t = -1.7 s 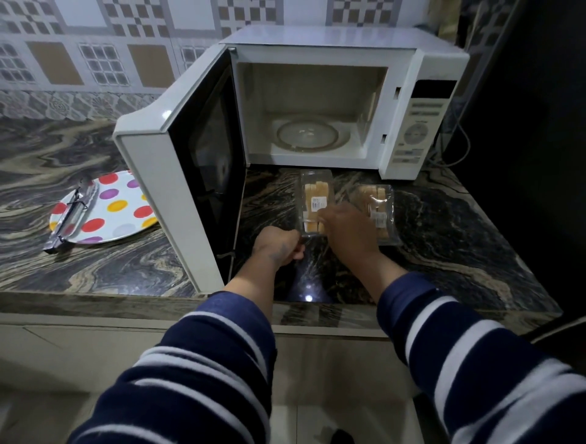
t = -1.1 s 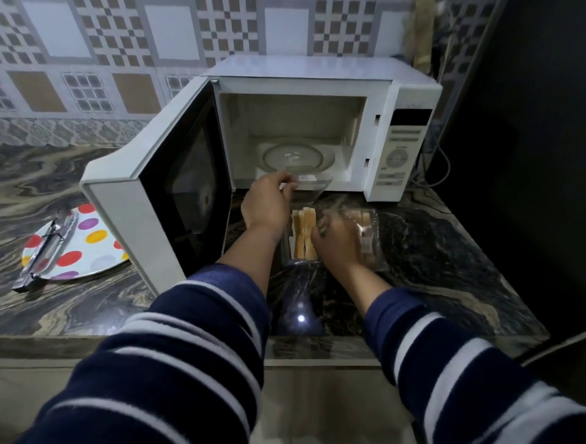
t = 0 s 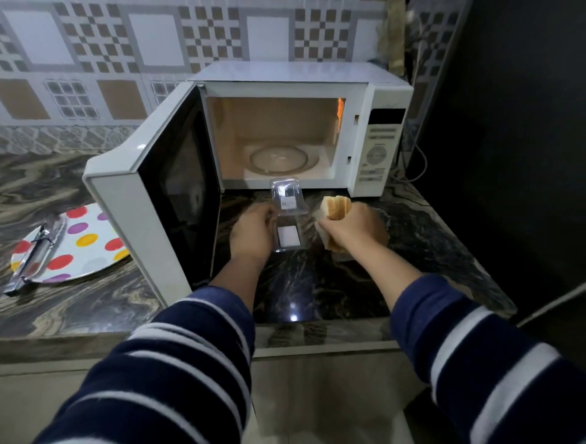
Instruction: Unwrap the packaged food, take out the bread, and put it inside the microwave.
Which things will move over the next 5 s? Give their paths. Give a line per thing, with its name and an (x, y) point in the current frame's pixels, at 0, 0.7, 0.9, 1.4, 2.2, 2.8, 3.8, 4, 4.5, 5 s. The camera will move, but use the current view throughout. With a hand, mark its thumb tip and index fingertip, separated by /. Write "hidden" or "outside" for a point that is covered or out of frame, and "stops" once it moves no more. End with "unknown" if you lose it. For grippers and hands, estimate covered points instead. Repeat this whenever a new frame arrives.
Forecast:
clear plastic clamshell container: (353, 251) (353, 251) (353, 251) (353, 251) (348, 236) (346, 230) (346, 222) (350, 220) (345, 197) (343, 205)
bread sandwich: (335, 218) (318, 161) (311, 154) (299, 147) stops
bread sandwich: (345, 226) (345, 226) (345, 226) (345, 226) (345, 226) (345, 226) (345, 226) (345, 226) (340, 217) (357, 212)
left hand: (270, 218)/(277, 214) (289, 235)/(268, 213) (295, 226)/(267, 203) (292, 222)/(269, 206) (286, 227)/(259, 207) (340, 260)/(335, 251) (336, 239)/(306, 230) (341, 197)/(338, 185) (337, 182)/(337, 183) (333, 194)/(334, 192)
right hand: (319, 216)/(338, 224) (307, 158)/(322, 163) (300, 152)/(310, 156) (294, 149)/(301, 149) (327, 205)/(328, 195) (358, 257)/(352, 258) (361, 203)/(353, 205) (361, 187)/(355, 183) (329, 228)/(350, 223) (346, 219)/(366, 218)

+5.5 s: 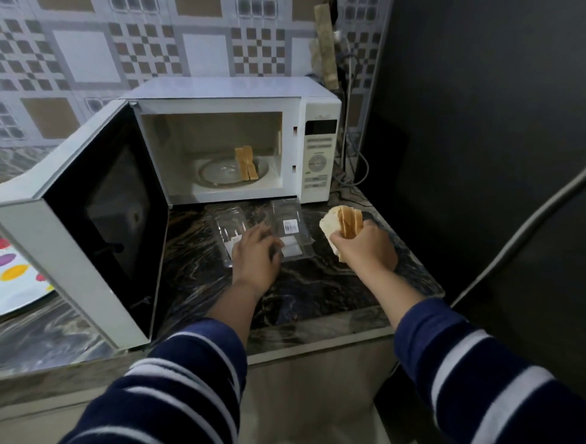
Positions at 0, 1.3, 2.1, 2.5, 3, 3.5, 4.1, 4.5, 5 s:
bread sandwich: (342, 227) (220, 160) (217, 168) stops
left hand: (275, 251)/(280, 242) (228, 243)/(202, 232) (227, 244)/(200, 233) (226, 246)/(208, 229) (227, 259)/(216, 254) (225, 265)/(218, 263) (266, 222)/(264, 225) (283, 246)/(273, 230) (288, 257)/(281, 242)
right hand: (335, 230)/(355, 234) (210, 158)/(221, 161) (234, 177)/(235, 180) (247, 240)/(248, 218) (256, 251)/(257, 243) (250, 256)/(249, 251) (308, 212)/(301, 207) (308, 245)/(307, 238) (317, 258)/(311, 243)

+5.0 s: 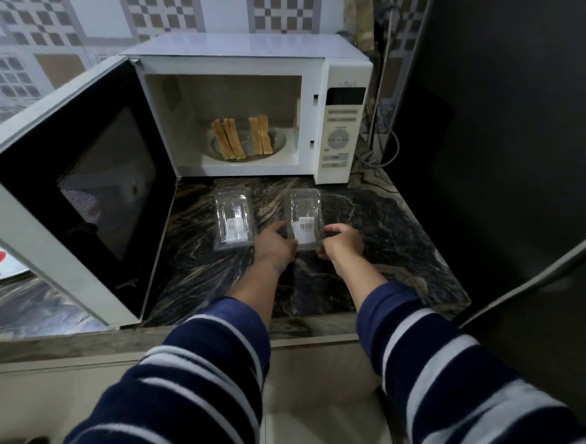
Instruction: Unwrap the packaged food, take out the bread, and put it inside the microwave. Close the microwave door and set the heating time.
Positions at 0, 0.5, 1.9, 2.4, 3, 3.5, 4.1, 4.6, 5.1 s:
clear plastic clamshell container: (234, 218) (237, 215) (233, 83) (224, 5) (226, 24) stops
clear plastic clamshell container: (305, 219) (293, 220) (310, 84) outside (277, 24) stops
microwave door: (90, 183) (90, 183) (90, 183) (90, 183) (90, 183) (92, 194) (94, 206) (156, 179) (218, 142)
left hand: (296, 243)/(290, 226) (230, 222)/(215, 213) (216, 112)/(196, 86) (215, 26)/(202, 14) (216, 22)/(206, 36) (162, 15)/(164, 24) (31, 43)/(90, 86) (145, 82)/(166, 71) (239, 98)/(226, 54)
right hand: (327, 247)/(322, 230) (316, 245)/(312, 229) (331, 130)/(342, 96) (309, 29)/(306, 11) (295, 36)/(296, 42) (259, 71)/(260, 75) outside/(51, 116) (164, 116)/(173, 100) (287, 86)/(291, 65)

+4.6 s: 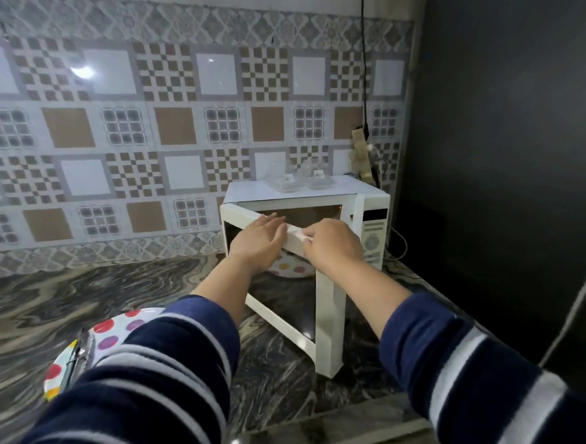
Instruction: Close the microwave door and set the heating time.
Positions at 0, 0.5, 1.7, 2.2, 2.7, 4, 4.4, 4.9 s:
microwave door: (279, 284) (297, 256) (288, 244) (296, 239) stops
left hand: (285, 222)/(285, 214) (320, 224)/(308, 199) (327, 209)/(314, 191) (339, 250)/(333, 220) (359, 299)/(340, 283) (360, 299)/(340, 284) (357, 301)/(338, 285) (348, 308)/(331, 293)
right hand: (308, 241)/(305, 231) (352, 214)/(348, 201) (343, 203)/(352, 189) (367, 231)/(377, 205) (369, 276)/(373, 255) (373, 269)/(374, 240) (370, 290)/(369, 266) (373, 303)/(371, 289)

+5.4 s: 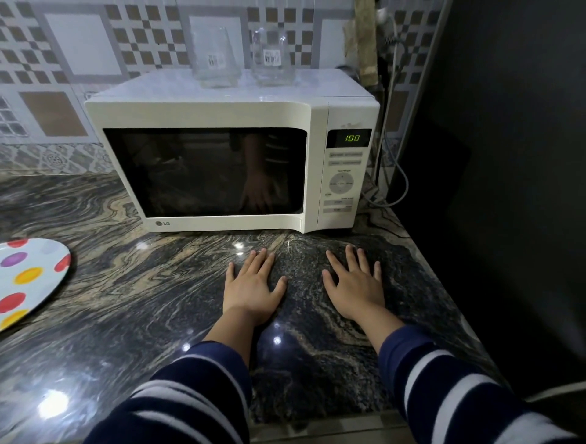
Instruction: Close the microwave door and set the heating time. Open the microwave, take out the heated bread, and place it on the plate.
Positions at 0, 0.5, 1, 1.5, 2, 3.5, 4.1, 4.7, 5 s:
left hand: (284, 274)/(271, 247) (284, 273)/(271, 247) (284, 273)/(271, 247) (284, 273)/(271, 247) (284, 273)/(272, 247) (298, 124)/(284, 79) (285, 132)/(275, 86) stops
right hand: (325, 269)/(330, 248) (325, 268)/(330, 247) (324, 268)/(330, 247) (324, 267)/(331, 243) (331, 239)/(338, 212) (343, 112)/(336, 85) (354, 107)/(335, 99) stops

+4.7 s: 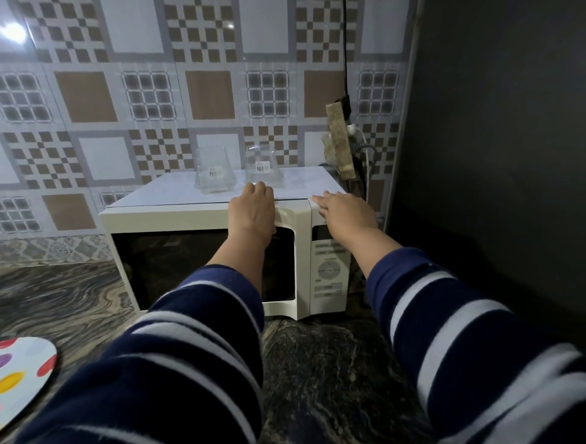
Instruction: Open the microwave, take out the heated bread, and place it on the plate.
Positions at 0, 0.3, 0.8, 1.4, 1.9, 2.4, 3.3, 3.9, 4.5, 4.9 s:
microwave door: (207, 264) (204, 266) (206, 274) (161, 324) (38, 405) outside outside stops
left hand: (271, 225)/(263, 190) (272, 225)/(264, 189) (250, 251)/(248, 201) (178, 326)/(180, 245) outside outside (163, 266)/(173, 249) (152, 332)/(163, 313) outside unknown
right hand: (331, 205)/(317, 200) (332, 203)/(315, 197) (286, 225)/(293, 201) (199, 304)/(226, 254) outside outside (234, 273)/(246, 256) (224, 317)/(230, 297) outside unknown

